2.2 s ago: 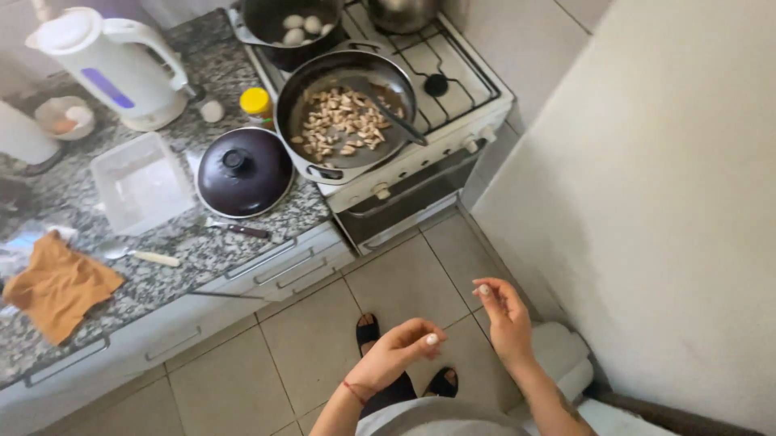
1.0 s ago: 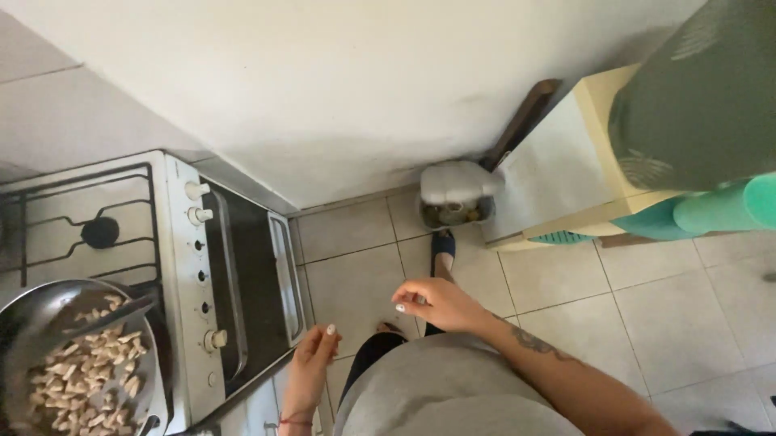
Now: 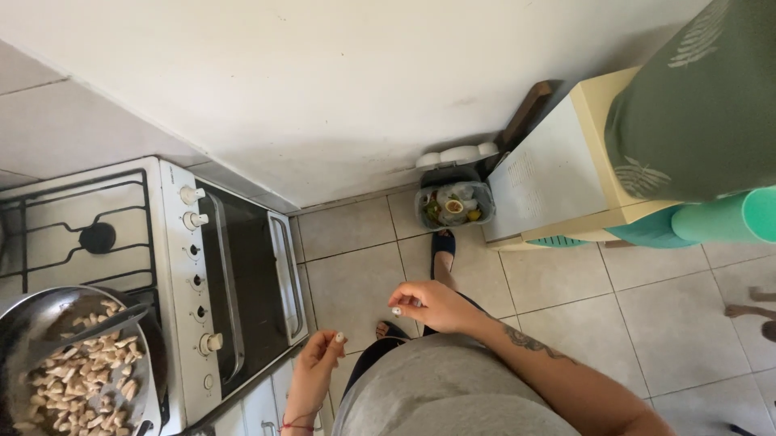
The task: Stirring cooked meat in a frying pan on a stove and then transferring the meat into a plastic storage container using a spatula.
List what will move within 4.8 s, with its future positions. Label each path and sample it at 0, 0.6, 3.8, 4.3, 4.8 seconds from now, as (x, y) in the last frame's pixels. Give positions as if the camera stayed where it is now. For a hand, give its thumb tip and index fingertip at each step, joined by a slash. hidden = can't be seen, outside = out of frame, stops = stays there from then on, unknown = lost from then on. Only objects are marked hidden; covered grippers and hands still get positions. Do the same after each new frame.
squeezed lemon half: hidden hidden (450, 135) (459, 145) (329, 266)
right hand: (394, 310)/(391, 309) (394, 307)/(390, 307) (415, 164)/(469, 100) (428, 209)/(485, 101) (340, 336)/(342, 224)

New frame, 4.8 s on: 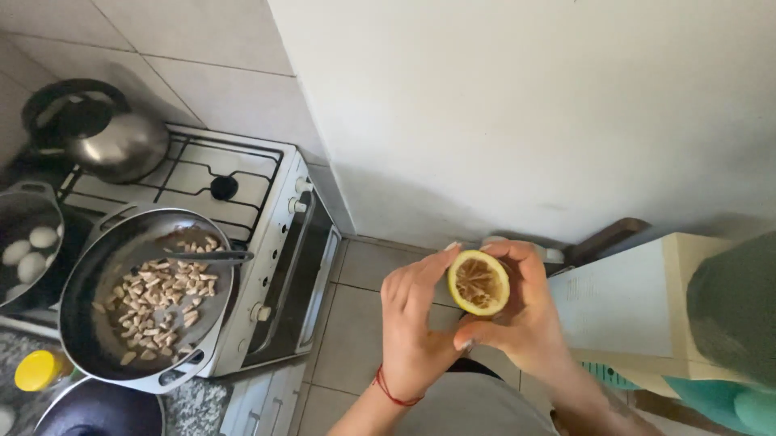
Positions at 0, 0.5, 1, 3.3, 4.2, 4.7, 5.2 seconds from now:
black slotted spatula: (194, 256) (194, 256) (194, 256) (194, 256) (226, 237) (117, 267) (140, 295)
squeezed lemon half: (478, 282) (451, 291) (483, 260) hidden hidden hidden hidden
cooked meat pieces: (158, 299) (158, 299) (158, 299) (158, 299) (158, 299) (140, 312) (145, 302)
left hand: (486, 311)/(455, 258) (446, 305)/(422, 261) (445, 323)/(394, 263) outside outside outside outside
right hand: (459, 341)/(490, 257) (452, 317)/(458, 266) (512, 251)/(453, 271) unknown

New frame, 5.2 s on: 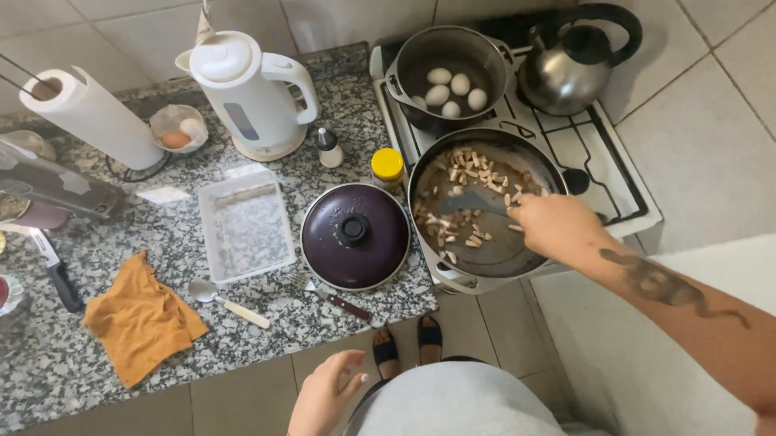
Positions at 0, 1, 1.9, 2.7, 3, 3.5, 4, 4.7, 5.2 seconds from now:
black slotted spatula: (503, 210) (528, 193) (518, 166) (588, 233) (536, 281) (593, 276) (602, 237) (547, 170) (506, 222)
cooked meat pieces: (470, 200) (482, 222) (496, 235) (492, 230) (491, 220) (478, 209) (469, 193) (447, 191) (455, 192)
right hand: (533, 226)/(519, 219) (560, 211)/(550, 218) (544, 182)/(531, 185) (634, 255)/(597, 242) (576, 310)/(551, 288) (629, 288)/(602, 276) (636, 247)/(604, 240) (581, 177)/(554, 167) (546, 230)/(511, 213)

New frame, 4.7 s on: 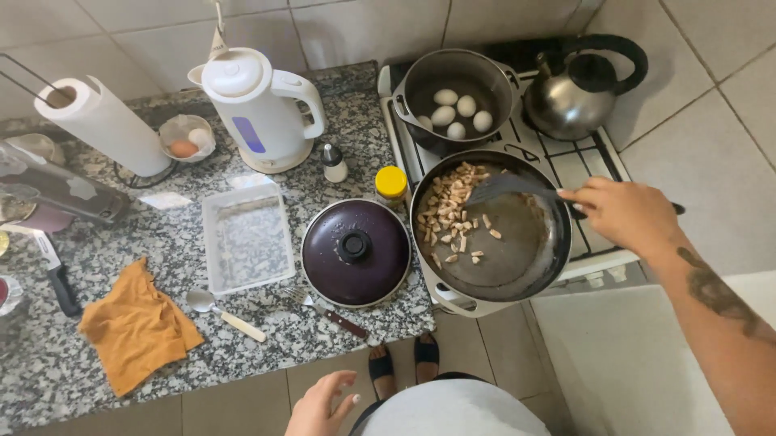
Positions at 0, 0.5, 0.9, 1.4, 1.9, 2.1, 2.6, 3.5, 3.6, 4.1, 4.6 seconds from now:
black slotted spatula: (552, 194) (509, 244) (496, 205) (519, 184) (540, 186) (545, 240) (497, 217) (535, 284) (529, 288) (516, 305) (551, 304)
clear plastic container: (247, 237) (247, 237) (247, 237) (247, 237) (247, 237) (247, 237) (247, 237) (239, 245) (236, 251) (256, 268) (379, 255)
cooked meat pieces: (451, 208) (459, 211) (461, 237) (468, 238) (476, 254) (477, 254) (469, 265) (480, 268) (478, 267) (464, 260) (488, 256)
left hand: (357, 392)/(357, 376) (356, 391)/(356, 375) (358, 390)/(360, 375) (354, 393)/(357, 377) (354, 397)/(357, 379) (350, 396)/(352, 378) (344, 393)/(348, 374) (211, 271)/(201, 280) (208, 280)/(193, 287) (222, 294)/(217, 288) (335, 274)/(336, 254)
right hand: (586, 203)/(559, 191) (549, 254)/(515, 235) (517, 212)/(513, 213) (537, 206)/(534, 211) (558, 209)/(553, 203) (573, 269)/(563, 264) (515, 231)/(504, 216) (562, 294)/(545, 284) (554, 300)/(535, 291) (521, 301)/(504, 294) (562, 303)/(545, 289)

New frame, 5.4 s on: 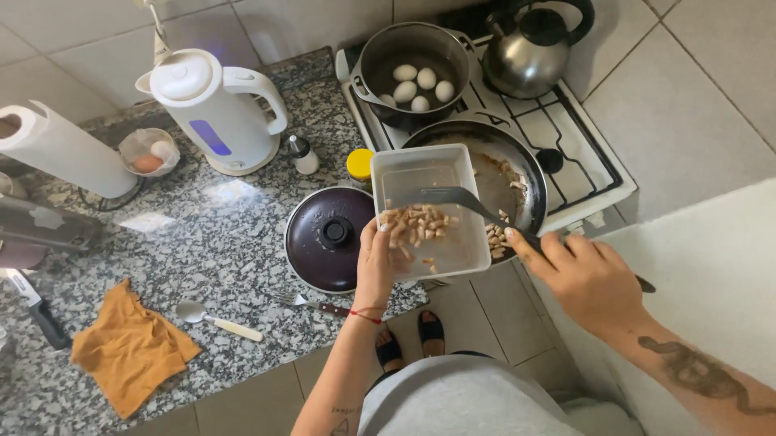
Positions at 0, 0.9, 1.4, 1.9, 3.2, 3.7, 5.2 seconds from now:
black slotted spatula: (515, 230) (543, 176) (498, 248) (501, 259) (469, 177) (498, 139) (511, 256)
clear plastic container: (429, 212) (352, 223) (310, 249) (331, 230) (327, 247) (338, 250) (339, 256)
cooked meat pieces: (416, 226) (351, 241) (311, 265) (332, 244) (331, 254) (339, 259) (339, 262)
left hand: (386, 227)/(390, 214) (311, 245)/(318, 231) (271, 280)/(283, 264) (296, 254)/(302, 243) (290, 277)/(300, 264) (296, 280)/(308, 269) (295, 282)/(308, 266)
right hand: (569, 247)/(514, 232) (557, 174)/(562, 185) (513, 248)/(498, 244) (511, 264)/(499, 252) (482, 197)/(478, 184) (509, 164)/(506, 160) (528, 257)/(512, 252)

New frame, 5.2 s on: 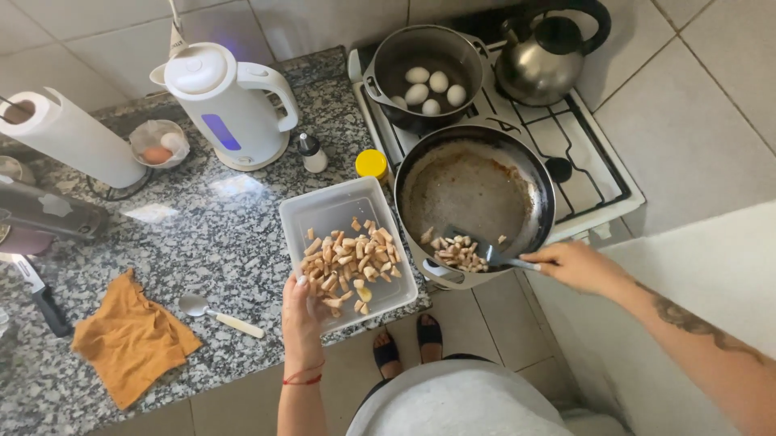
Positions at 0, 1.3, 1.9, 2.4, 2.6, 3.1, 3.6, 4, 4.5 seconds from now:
black slotted spatula: (519, 263) (548, 220) (590, 192) (478, 190) (500, 226) (508, 233) (529, 235) (540, 245) (492, 266)
clear plastic container: (348, 254) (450, 210) (345, 215) (314, 253) (316, 254) (331, 248) stops
cooked meat pieces: (348, 260) (447, 216) (348, 223) (318, 260) (320, 260) (334, 253) (339, 255) stops
left hand: (304, 278)/(316, 263) (400, 221)/(403, 212) (309, 241)/(316, 230) (277, 284)/(284, 266) (276, 287)/(284, 264) (290, 277)/(299, 259) (294, 278)/(306, 263) stops
right hand: (536, 265)/(519, 258) (564, 241)/(544, 221) (600, 205)/(561, 184) (503, 202)/(469, 185) (533, 228)/(498, 217) (529, 244)/(499, 223) (557, 244)/(528, 221) (563, 252)/(544, 244) (510, 273)/(491, 263)

